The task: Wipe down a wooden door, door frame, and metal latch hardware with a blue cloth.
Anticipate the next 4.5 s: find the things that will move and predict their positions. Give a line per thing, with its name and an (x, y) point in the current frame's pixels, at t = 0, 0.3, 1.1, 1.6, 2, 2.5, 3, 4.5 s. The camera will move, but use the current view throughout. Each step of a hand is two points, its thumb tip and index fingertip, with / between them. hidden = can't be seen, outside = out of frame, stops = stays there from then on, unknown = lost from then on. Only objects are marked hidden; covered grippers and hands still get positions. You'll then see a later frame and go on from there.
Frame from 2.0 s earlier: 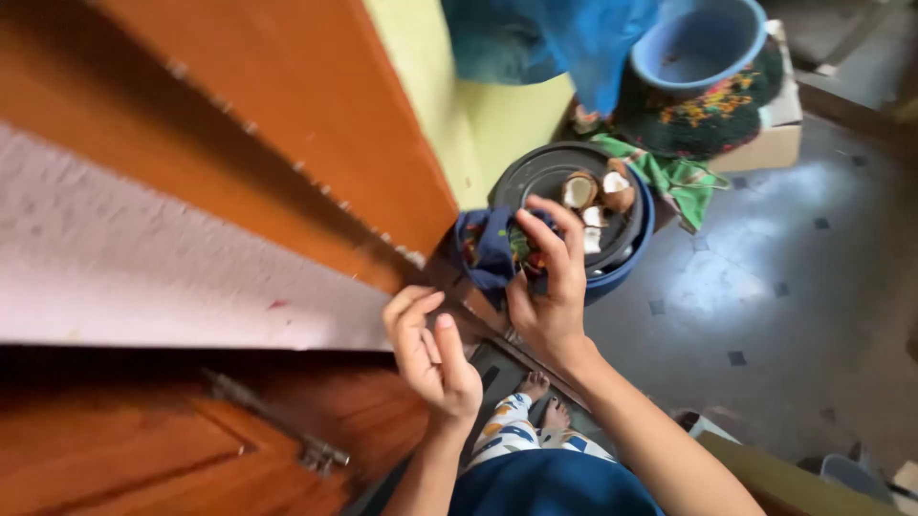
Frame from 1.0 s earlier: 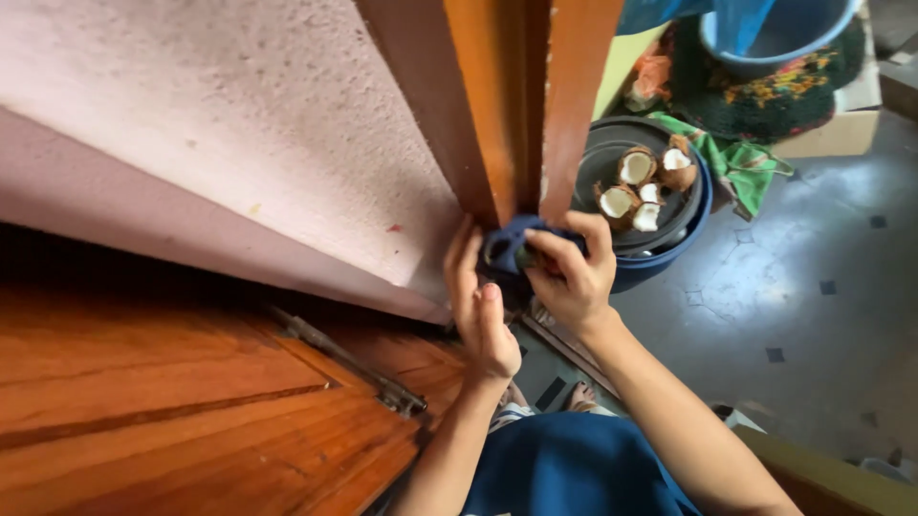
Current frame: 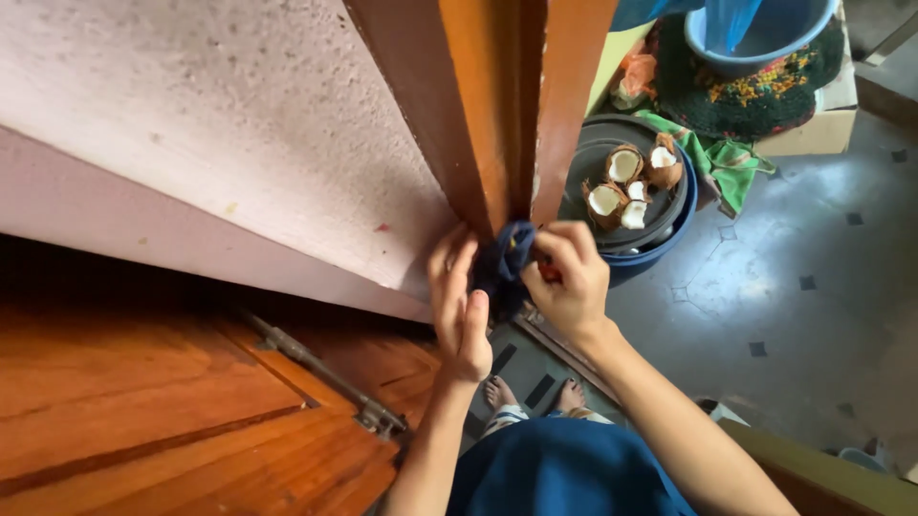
dark blue patterned cloth: (506, 262) (510, 258) (504, 242) (476, 267) (471, 262) (486, 277) (482, 265) (549, 230)
left hand: (476, 295)/(471, 237) (467, 265)/(452, 204) (468, 289)/(467, 235) (441, 272)/(475, 249) (443, 274)/(472, 251) (447, 268)/(485, 253) (460, 279)/(470, 246) (507, 292)/(476, 228)
right hand: (527, 259)/(529, 238) (526, 255)/(538, 252) (528, 242)/(533, 230) (493, 277)/(487, 263) (494, 286)/(476, 250) (496, 310)/(480, 289) (507, 300)/(482, 286) (544, 250)/(563, 198)

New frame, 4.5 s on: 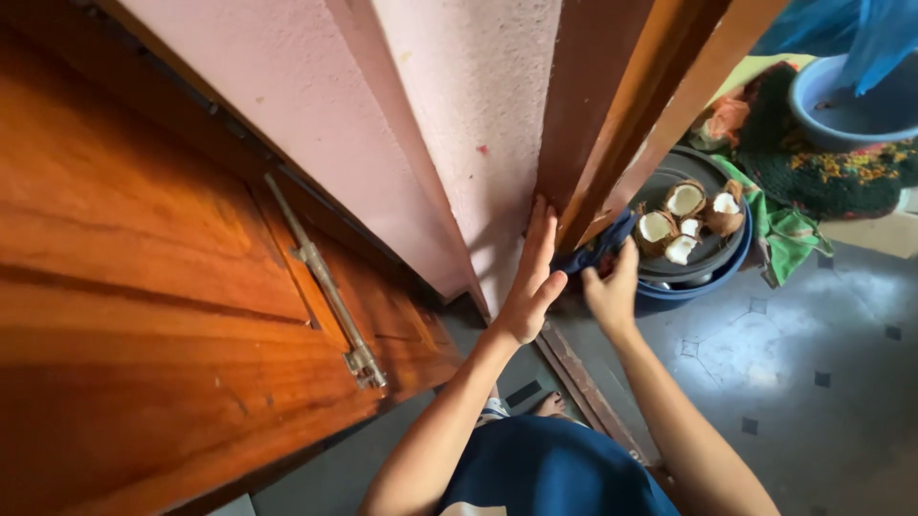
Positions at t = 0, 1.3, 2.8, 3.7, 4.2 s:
dark blue patterned cloth: (602, 244) (444, 286) (303, 417) (264, 367) (281, 333)
orange wooden door: (165, 294) (165, 294) (165, 294) (165, 294) (195, 295)
left hand: (561, 275)/(551, 210) (434, 306)/(434, 267) (305, 414)/(332, 377) (301, 403)/(320, 375) (296, 415)/(321, 366)
right hand: (590, 261)/(627, 218) (493, 306)/(453, 261) (351, 436)/(298, 429) (293, 384)/(266, 383) (315, 353)/(269, 354)

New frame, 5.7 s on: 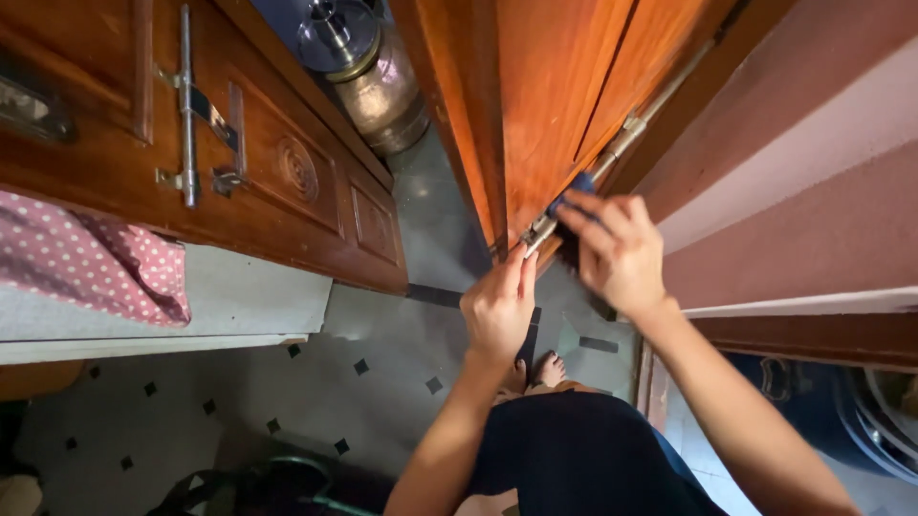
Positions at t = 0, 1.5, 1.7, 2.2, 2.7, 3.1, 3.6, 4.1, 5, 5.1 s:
dark blue patterned cloth: (574, 196) (619, 158) (591, 182) (606, 163) (637, 136) (644, 136) (622, 155) (605, 187) (616, 169) (611, 172)
orange wooden door: (552, 100) (566, 84) (555, 78) (560, 66) (558, 67) (569, 69) (558, 61) (567, 51) (555, 46) (544, 51)
long metal sliding bolt: (614, 151) (608, 166) (580, 195) (578, 196) (584, 191) (586, 193) (582, 197) (584, 199) (577, 209) (575, 210)
left hand: (532, 256)/(521, 245) (596, 272)/(577, 222) (603, 262)/(579, 208) (581, 260)/(569, 212) (576, 258)/(570, 213) (579, 260)/(573, 213) (578, 264)/(572, 217) (580, 263)/(576, 217) (598, 251)/(591, 202) (597, 251)/(588, 202)
right hand: (590, 231)/(563, 205) (632, 189)/(612, 158) (611, 211)/(589, 187) (627, 199)/(600, 172) (643, 177)/(615, 149) (647, 177)/(622, 143) (626, 194)/(604, 165) (625, 210)/(598, 178) (630, 198)/(605, 167) (631, 204)/(604, 176)

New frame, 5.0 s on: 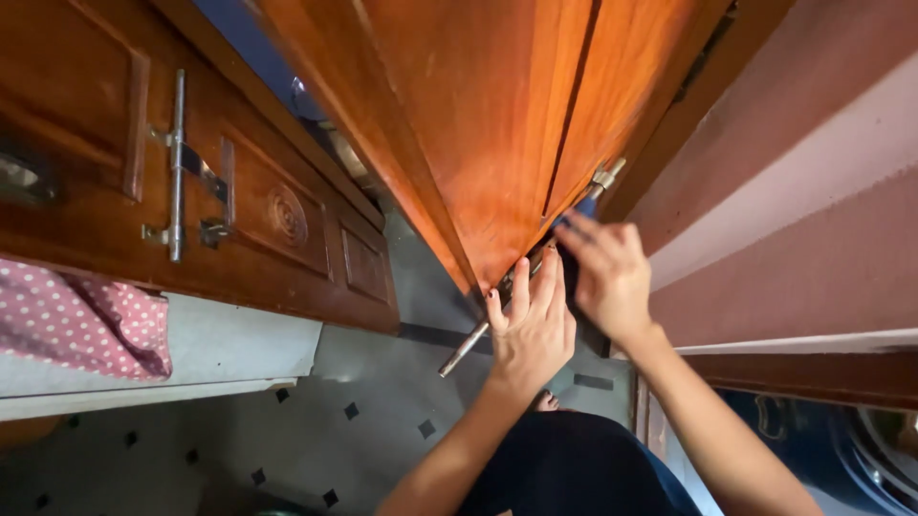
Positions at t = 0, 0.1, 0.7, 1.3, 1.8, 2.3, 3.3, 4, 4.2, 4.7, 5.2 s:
dark blue patterned cloth: (574, 224) (570, 227) (586, 212) (568, 254) (498, 328) (483, 336) (467, 351) (488, 323) (492, 319) (567, 248) (578, 205)
orange wooden door: (502, 122) (491, 126) (483, 117) (496, 127) (533, 142) (535, 180) (534, 207) (554, 170) (558, 161) (560, 143) (546, 124)
long metal sliding bolt: (536, 264) (535, 265) (541, 257) (549, 255) (543, 258) (525, 261) (513, 270) (526, 260) (532, 255) (568, 209) (585, 190)
left hand: (563, 301)/(553, 254) (562, 300)/(550, 254) (562, 295)/(554, 252) (492, 355)/(468, 321) (478, 346)/(473, 339) (461, 363)/(459, 356) (468, 364)/(467, 359) (460, 370)/(474, 357) (464, 362)/(480, 359) (499, 314)/(509, 336) (514, 303)/(522, 325)
right hand: (589, 250)/(563, 223) (591, 256)/(563, 230) (594, 247)/(568, 213) (588, 278)/(558, 248) (529, 343)/(494, 325) (508, 343)/(475, 321) (493, 371)/(472, 346) (506, 345)/(482, 328) (511, 336)/(486, 320) (590, 264)/(570, 242) (596, 230)/(573, 213)

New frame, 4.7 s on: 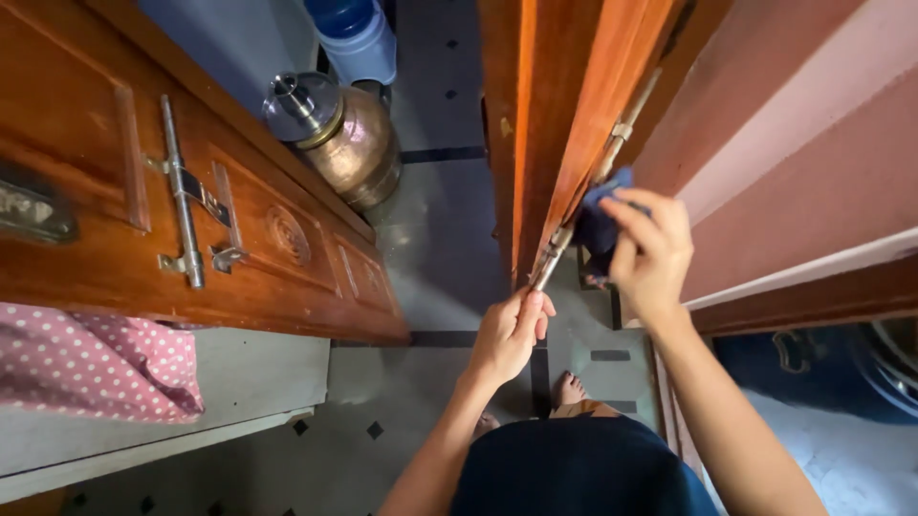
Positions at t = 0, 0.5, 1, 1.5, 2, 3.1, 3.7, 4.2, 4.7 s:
dark blue patterned cloth: (601, 215) (604, 172) (575, 217) (563, 260) (556, 276) (630, 157) (663, 93) (632, 119) (646, 111)
orange wooden door: (578, 115) (556, 101) (531, 103) (541, 107) (554, 121) (542, 111) (476, 114) (462, 105) (466, 106)
long metal sliding bolt: (600, 175) (609, 157) (605, 157) (606, 159) (610, 154) (617, 141) (632, 118) (589, 198) (587, 192)
left hand: (539, 292)/(550, 314) (547, 282)/(558, 303) (527, 279)/(556, 297) (534, 293)/(549, 309) (525, 294)/(535, 300) (637, 259)/(626, 204) (650, 236)/(619, 183) (642, 230)/(610, 186) (635, 234)/(607, 186)
right hand: (625, 228)/(605, 207) (624, 195)/(600, 181) (592, 244)/(569, 223) (582, 274)/(570, 256) (574, 284)/(574, 271) (650, 175)/(646, 150) (689, 75)/(676, 48) (666, 132)/(643, 105) (664, 135)/(642, 102)

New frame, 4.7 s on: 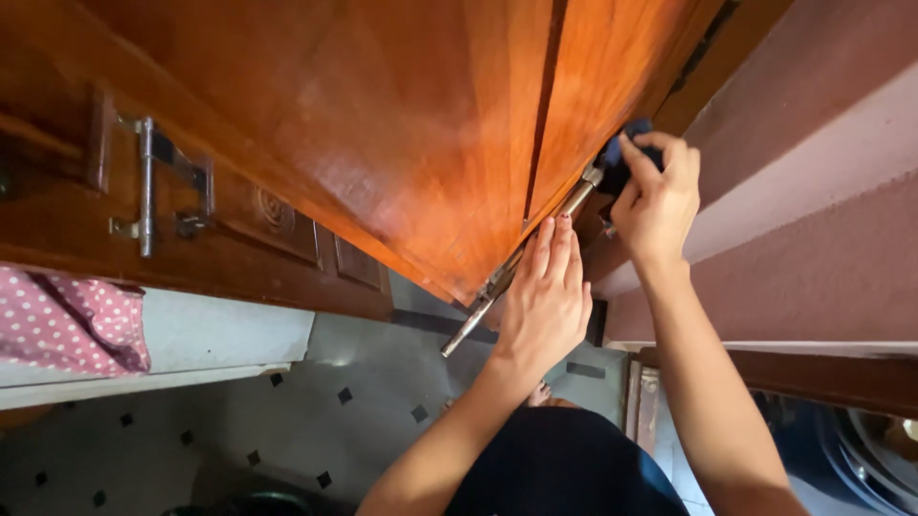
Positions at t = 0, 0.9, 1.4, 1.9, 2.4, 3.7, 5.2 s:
dark blue patterned cloth: (622, 156) (559, 225) (579, 201) (568, 214) (528, 262) (529, 260) (481, 320)
orange wooden door: (430, 122) (477, 115) (507, 131) (526, 135) (534, 151) (524, 174) (528, 182)
long metal sliding bolt: (542, 235) (532, 248) (537, 248) (532, 254) (537, 243) (533, 241) (520, 251)
left hand: (588, 285)/(568, 230) (565, 327)/(541, 278) (559, 327)/(541, 282) (555, 335)/(540, 287) (499, 379)/(499, 339) (483, 366)/(481, 325) (430, 346)/(464, 318)
right hand: (639, 185)/(619, 146) (585, 251)/(555, 221) (596, 228)/(570, 202) (580, 250)/(557, 225) (547, 293)/(525, 271) (537, 290)/(516, 267) (492, 343)/(466, 319)

